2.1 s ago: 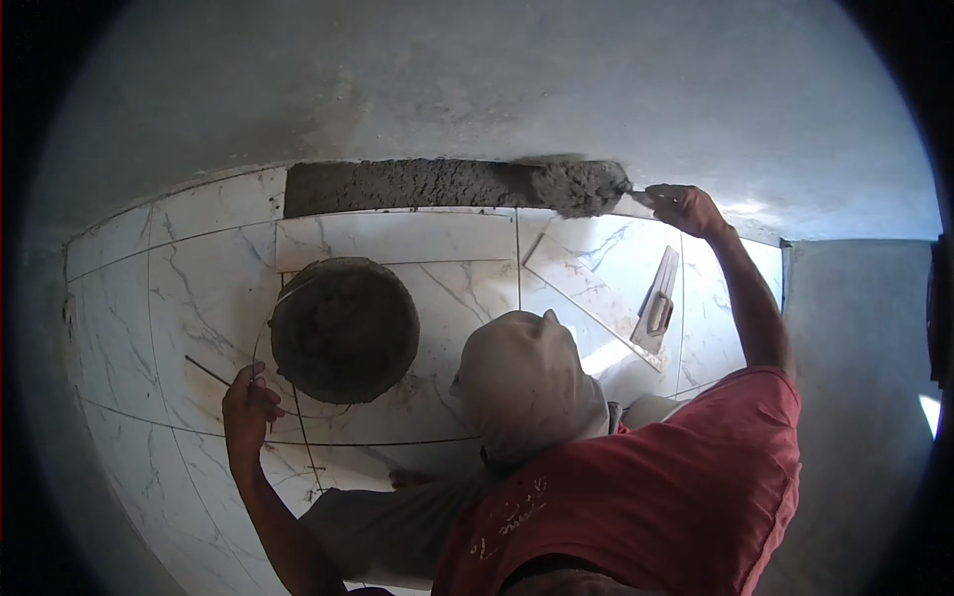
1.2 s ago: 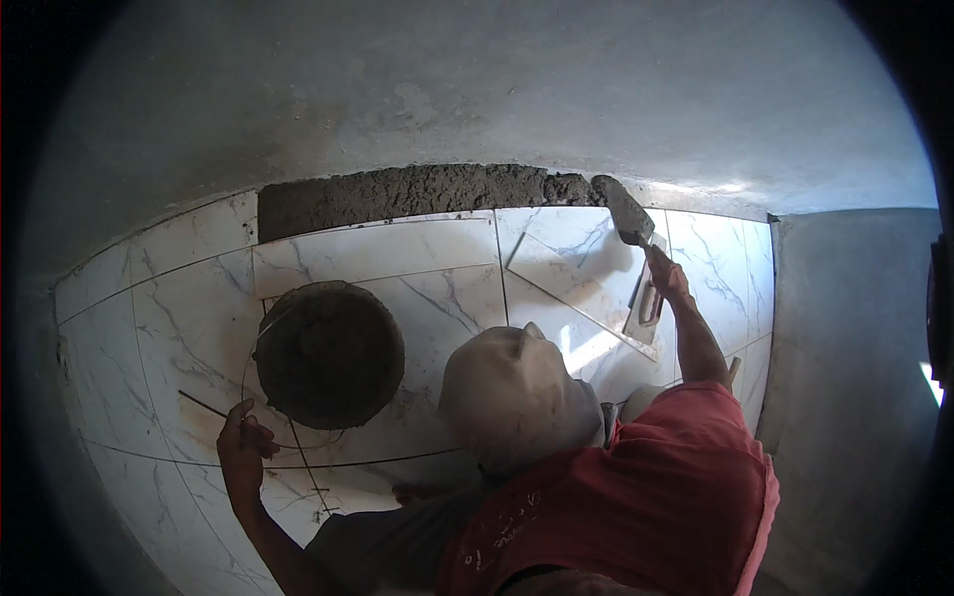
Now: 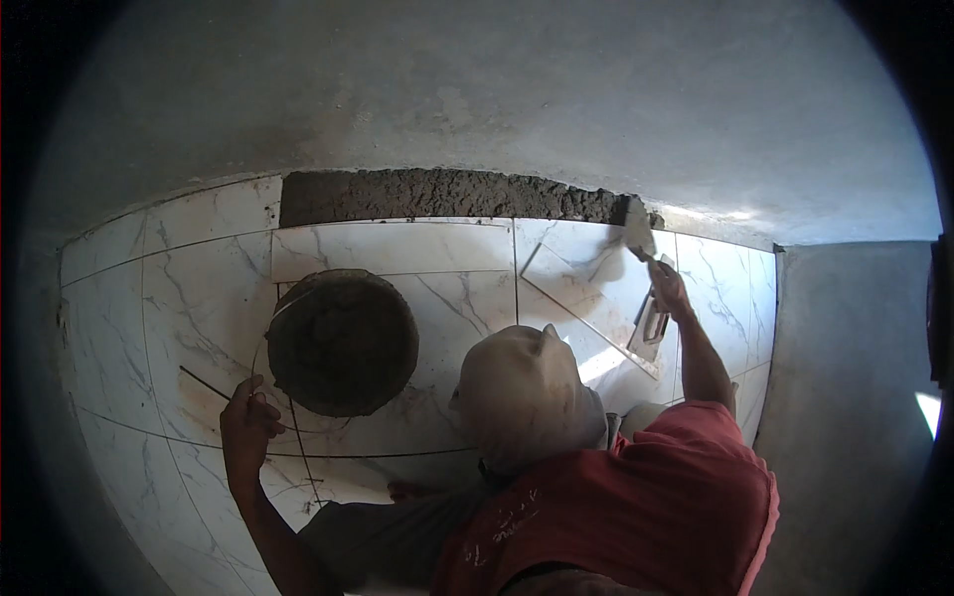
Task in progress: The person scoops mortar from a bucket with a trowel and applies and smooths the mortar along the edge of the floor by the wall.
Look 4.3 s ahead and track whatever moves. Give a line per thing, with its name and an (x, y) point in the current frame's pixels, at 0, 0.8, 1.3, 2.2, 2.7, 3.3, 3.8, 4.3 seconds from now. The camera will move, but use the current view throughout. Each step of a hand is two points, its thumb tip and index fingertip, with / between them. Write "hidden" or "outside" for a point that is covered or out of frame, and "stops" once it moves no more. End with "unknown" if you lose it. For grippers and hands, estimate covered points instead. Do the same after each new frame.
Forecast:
pointed mortar trowel with wooden handle: (641, 238) (639, 237) (657, 239) (627, 234) (621, 231) (606, 257) (691, 388) (690, 482)
left hand: (257, 389)/(262, 376) (259, 388)/(261, 376) (255, 389)/(258, 376) (258, 389)/(259, 377) (256, 391)/(259, 377) (254, 366)/(266, 366) (255, 333)/(270, 340) (258, 333)/(272, 343)
right hand: (651, 261)/(650, 262) (649, 258)/(654, 248) (669, 250)/(673, 252) (643, 249)/(642, 250) (642, 245)/(641, 249) (623, 287)/(617, 282) (695, 436)/(693, 422) (689, 509)/(703, 502)

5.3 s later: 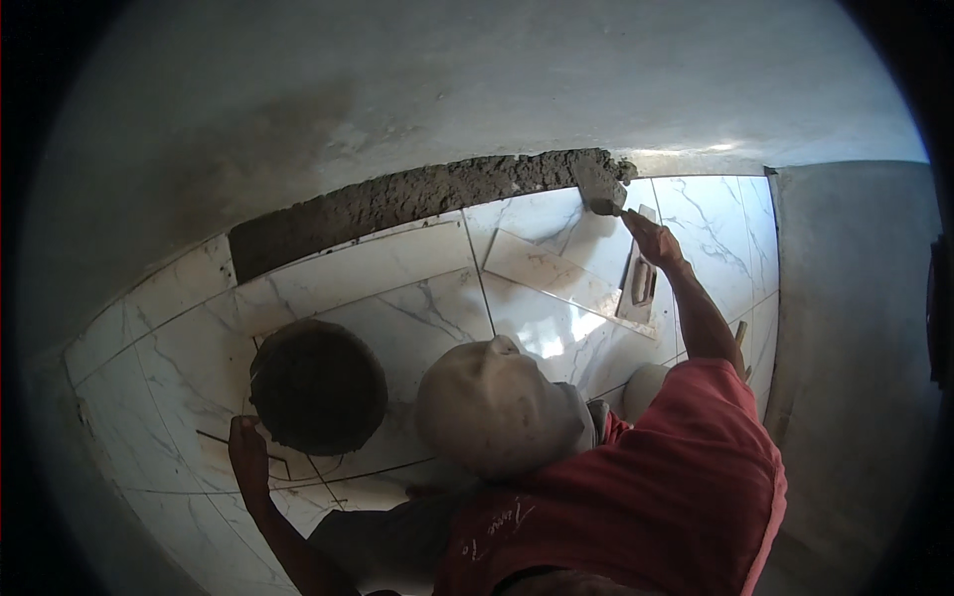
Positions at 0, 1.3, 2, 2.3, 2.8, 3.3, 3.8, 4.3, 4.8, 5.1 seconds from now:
pointed mortar trowel with wooden handle: (605, 198) (506, 199) (490, 203) (585, 191) (604, 181) (485, 213) (615, 188) (507, 197) (583, 184) (586, 195)
right hand: (635, 227)/(629, 214) (501, 213)/(498, 216) (538, 225)/(525, 208) (618, 208)/(609, 199) (606, 203)/(605, 206) (522, 238)/(518, 216) (637, 217)/(633, 204) (553, 205)/(534, 194) (625, 204)/(612, 190) (625, 216)/(615, 205)

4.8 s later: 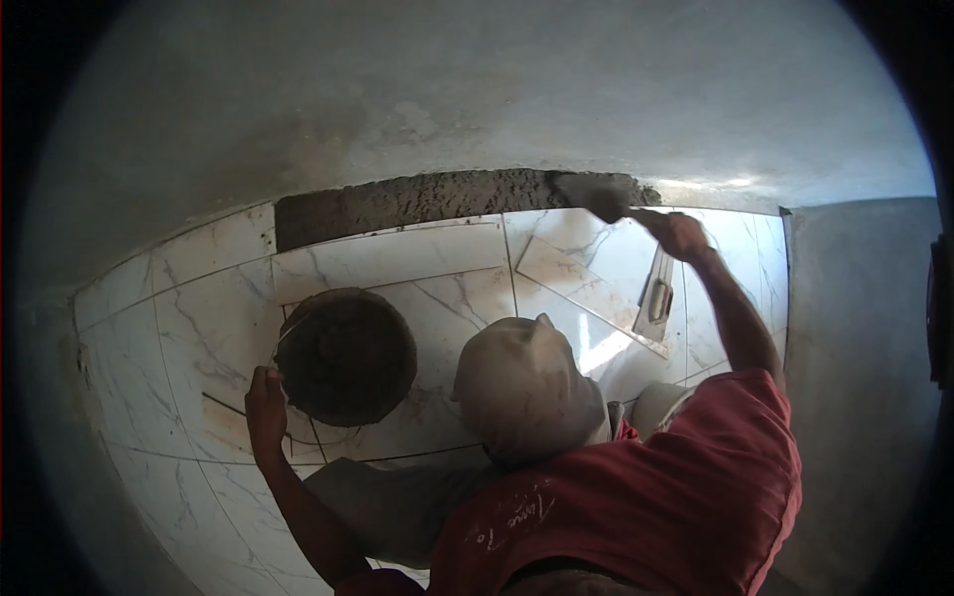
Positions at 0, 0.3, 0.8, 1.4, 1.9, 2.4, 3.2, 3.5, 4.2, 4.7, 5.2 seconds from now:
pointed mortar trowel with wooden handle: (607, 203) (608, 215) (643, 218) (636, 217) (663, 232) (642, 217) (678, 213) (597, 233) (337, 312) (356, 342) (383, 348)
left hand: (269, 368)/(275, 377) (266, 369)/(273, 379) (267, 368)/(274, 379) (266, 368)/(273, 382) (266, 369)/(273, 382) (265, 369)/(273, 381) (275, 353)/(280, 367) (267, 371)/(273, 382) (271, 353)/(274, 359) stops
right hand: (643, 223)/(632, 210) (642, 236)/(634, 226) (664, 246)/(661, 235) (661, 239)/(659, 230) (676, 252)/(682, 248) (661, 237)/(657, 238) (679, 218)/(672, 221) (607, 254)/(603, 257) (410, 289)/(364, 291) (374, 342)/(390, 329) (431, 329)/(414, 316)

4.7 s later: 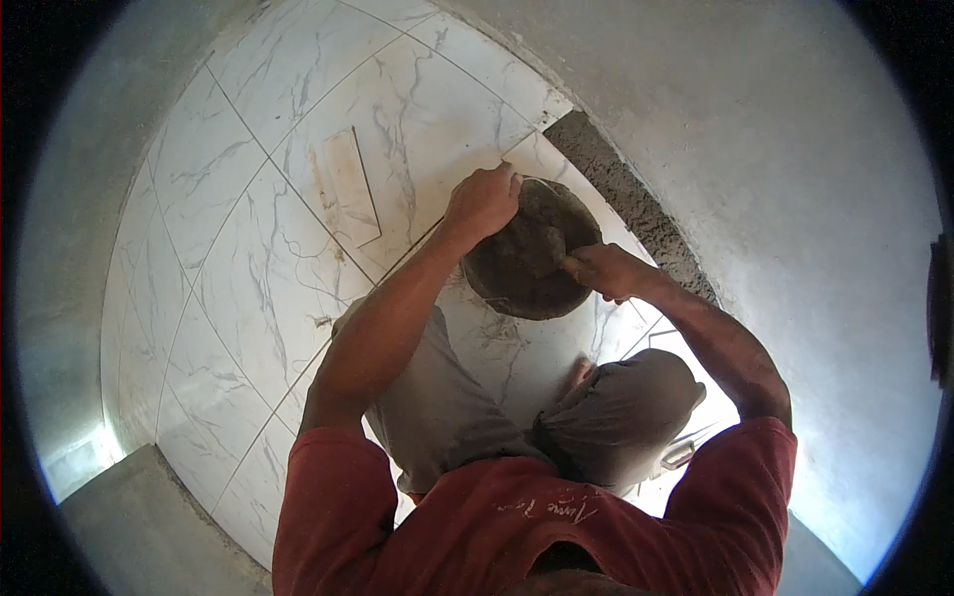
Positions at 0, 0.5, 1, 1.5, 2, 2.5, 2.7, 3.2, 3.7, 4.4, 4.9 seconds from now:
pointed mortar trowel with wooden handle: (556, 249) (570, 275) (621, 286) (761, 406) (738, 430) (732, 424) (726, 414) (734, 419) (739, 419) (721, 368) (688, 277)
left hand: (522, 174)/(507, 176) (515, 174)/(501, 179) (503, 172)/(492, 175) (489, 167)/(477, 177) (471, 164)/(461, 175) (463, 160)/(453, 174) (468, 160)/(457, 175) (462, 162)/(454, 175) (468, 163)/(459, 176) (477, 164)/(464, 178) (481, 165)/(470, 177)
right hand: (573, 266)/(581, 271) (620, 307)/(610, 286) (662, 345)/(660, 317) (758, 444)/(766, 426) (723, 448)/(728, 446) (728, 437)/(723, 440) (717, 439)/(721, 437) (729, 431)/(723, 433) (734, 432)/(727, 430) (720, 403)/(725, 392) (685, 336)/(697, 319)

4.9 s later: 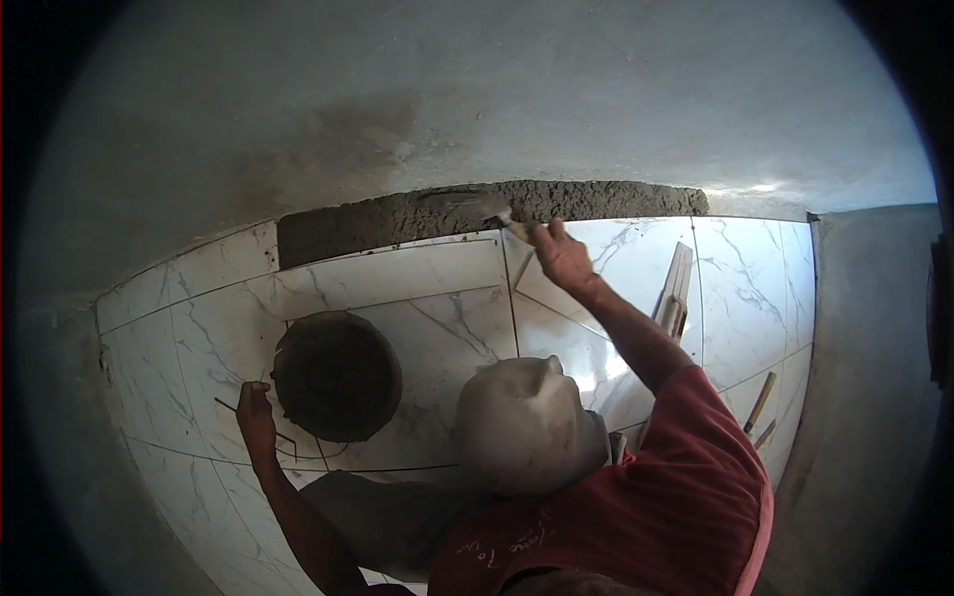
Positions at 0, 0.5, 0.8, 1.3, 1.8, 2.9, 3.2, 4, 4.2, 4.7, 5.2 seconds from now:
pointed mortar trowel with wooden handle: (484, 209) (555, 203) (563, 212) (580, 209) (554, 208) (615, 209) (700, 210) (700, 252) (626, 249) (529, 231) (637, 236)
right hand: (545, 247)/(535, 224) (602, 240)/(577, 213) (613, 262)/(596, 232) (613, 253)/(599, 224) (589, 251)/(576, 222) (653, 255)/(646, 227) (723, 254)/(718, 231) (693, 279)/(700, 271) (633, 294)/(634, 290) (544, 273)/(547, 250) (642, 273)/(648, 261)

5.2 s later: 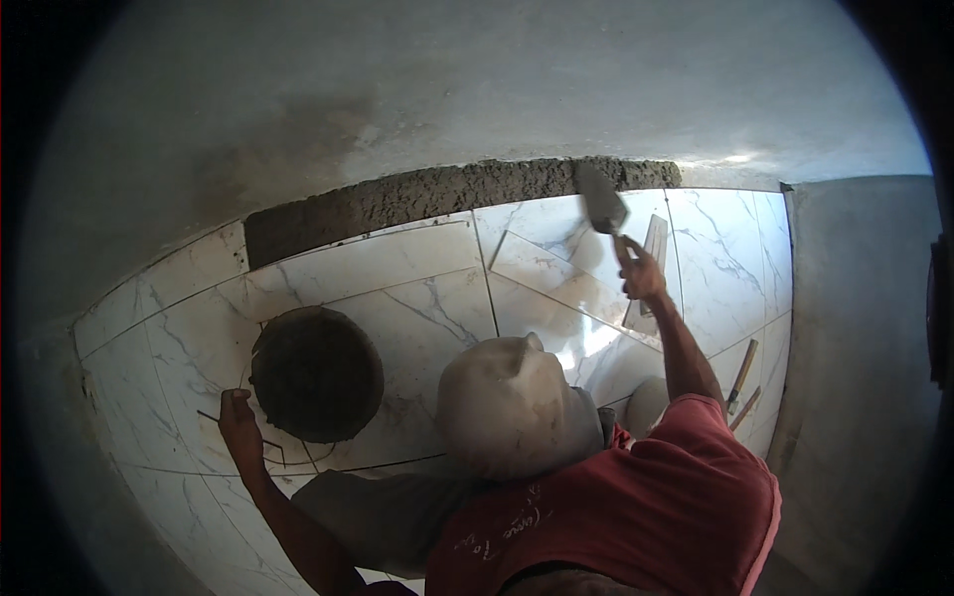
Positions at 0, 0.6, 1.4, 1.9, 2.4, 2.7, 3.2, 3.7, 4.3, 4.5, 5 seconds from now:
pointed mortar trowel with wooden handle: (607, 212) (638, 214) (688, 208) (698, 233) (653, 220) (505, 215) (407, 201) (612, 174) (683, 174) (671, 178) (602, 171)
right hand: (614, 248)/(619, 236) (663, 248)/(660, 230) (694, 233)/(694, 230) (689, 240)/(692, 241) (648, 245)/(647, 246) (555, 251)/(548, 223) (439, 186)/(455, 185) (656, 171)/(647, 161) (714, 171)/(717, 175) (710, 185)/(708, 174) (638, 161)/(645, 164)

